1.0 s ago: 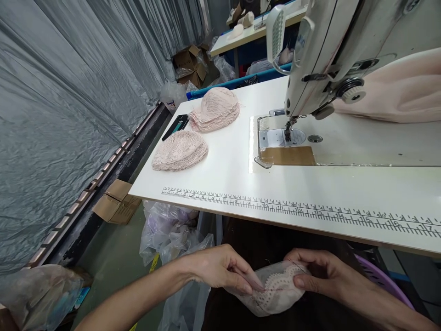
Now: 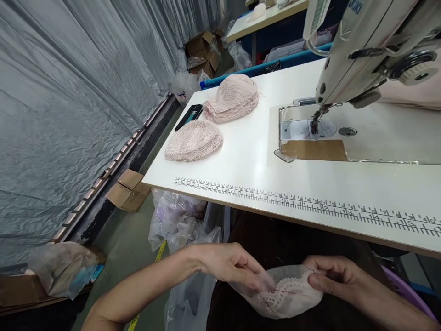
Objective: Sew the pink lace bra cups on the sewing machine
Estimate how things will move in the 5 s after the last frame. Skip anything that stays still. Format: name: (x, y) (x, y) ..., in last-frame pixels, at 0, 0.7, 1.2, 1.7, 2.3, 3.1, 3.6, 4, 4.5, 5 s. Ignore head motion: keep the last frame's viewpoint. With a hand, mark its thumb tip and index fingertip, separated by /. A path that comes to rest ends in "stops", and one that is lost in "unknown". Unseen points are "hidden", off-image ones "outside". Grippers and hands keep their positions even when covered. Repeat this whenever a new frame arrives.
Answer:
pink lace bra cup: (286, 291) (286, 292) (287, 293) (289, 294) (296, 295) (290, 294) (289, 288) (294, 294) (297, 292) (293, 293)
left hand: (268, 293)/(276, 288) (279, 297)/(277, 290) (275, 301)/(279, 293) (280, 303)/(288, 297) (294, 291)/(292, 291) (293, 313)/(286, 293) (289, 299)/(282, 289) (291, 317)/(289, 294) (308, 320)/(293, 289) (289, 303)/(289, 286)
right hand: (301, 272)/(304, 291) (301, 302)/(303, 306) (302, 300)/(301, 303) (303, 293)/(306, 298) (311, 280)/(313, 293) (302, 279)/(313, 296) (301, 273)/(305, 289) (301, 276)/(309, 293) (307, 282)/(313, 298) (307, 290)/(314, 299)

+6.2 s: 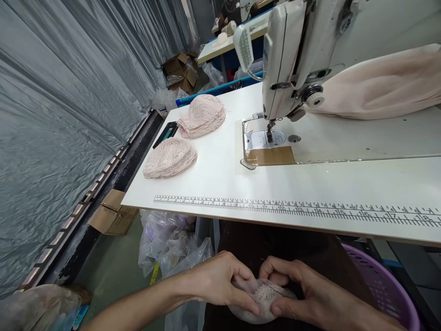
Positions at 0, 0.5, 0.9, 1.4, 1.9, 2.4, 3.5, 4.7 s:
pink lace bra cup: (263, 300) (258, 298) (262, 297) (267, 301) (268, 296) (267, 293) (274, 300) (270, 306)
left hand: (269, 321)/(254, 308) (258, 312)/(253, 298) (267, 317)/(261, 298) (276, 319)/(269, 303) (275, 307)/(268, 296) (280, 309)/(268, 297) (256, 303)/(262, 293) outside/(259, 315)
right hand: (272, 305)/(265, 290) (266, 299)/(283, 308) (266, 294)/(278, 306) (269, 297)/(281, 300) (268, 289)/(281, 291) (274, 302)/(284, 290) (294, 271)/(307, 285) (282, 283)/(295, 293)

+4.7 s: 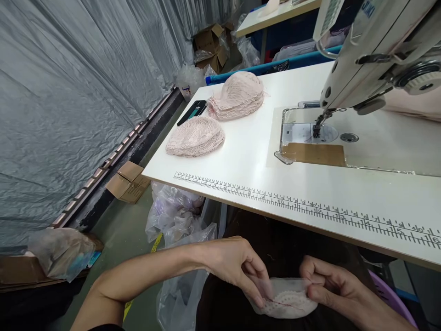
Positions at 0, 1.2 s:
left hand: (280, 321)/(274, 304) outside/(276, 302)
right hand: (305, 281)/(313, 293) (289, 304)/(291, 307)

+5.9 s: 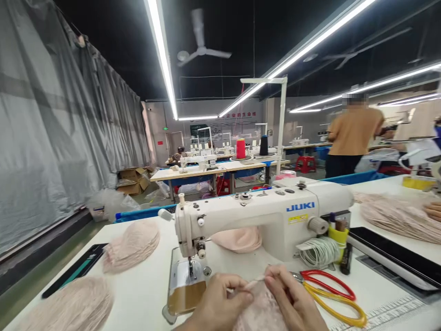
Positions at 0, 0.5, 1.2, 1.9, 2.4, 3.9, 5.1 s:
pink lace bra cup: (259, 311) (335, 301) outside outside outside outside (198, 280)
left hand: (256, 297)/(254, 301) (250, 273)/(248, 247) outside outside outside outside (185, 276)/(190, 275)
right hand: (266, 275)/(267, 290) (300, 245)/(311, 267) outside unknown

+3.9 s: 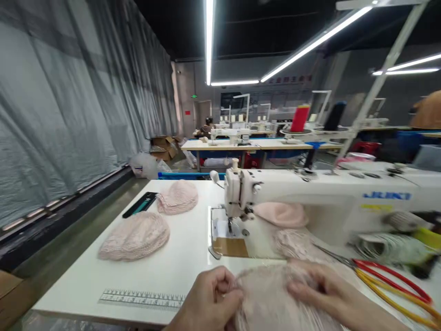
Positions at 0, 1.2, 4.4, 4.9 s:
pink lace bra cup: (274, 300) (238, 233) (235, 221) (235, 247)
left hand: (240, 289)/(234, 297) (226, 228)/(229, 228) (228, 230)/(230, 232) (225, 250)/(221, 238)
right hand: (281, 278)/(290, 295) (242, 230)/(236, 228) unknown

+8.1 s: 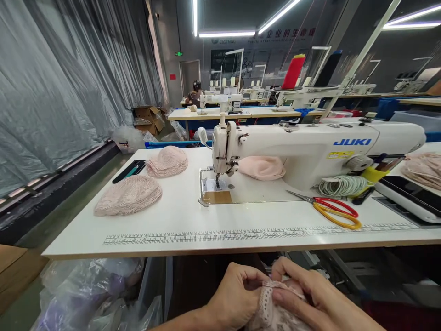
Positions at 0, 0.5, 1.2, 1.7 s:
pink lace bra cup: (276, 308) (270, 308) (265, 306) (248, 302)
left hand: (291, 298)/(279, 296) (270, 282)/(275, 303) (266, 310)/(265, 303) (258, 321)/(252, 301)

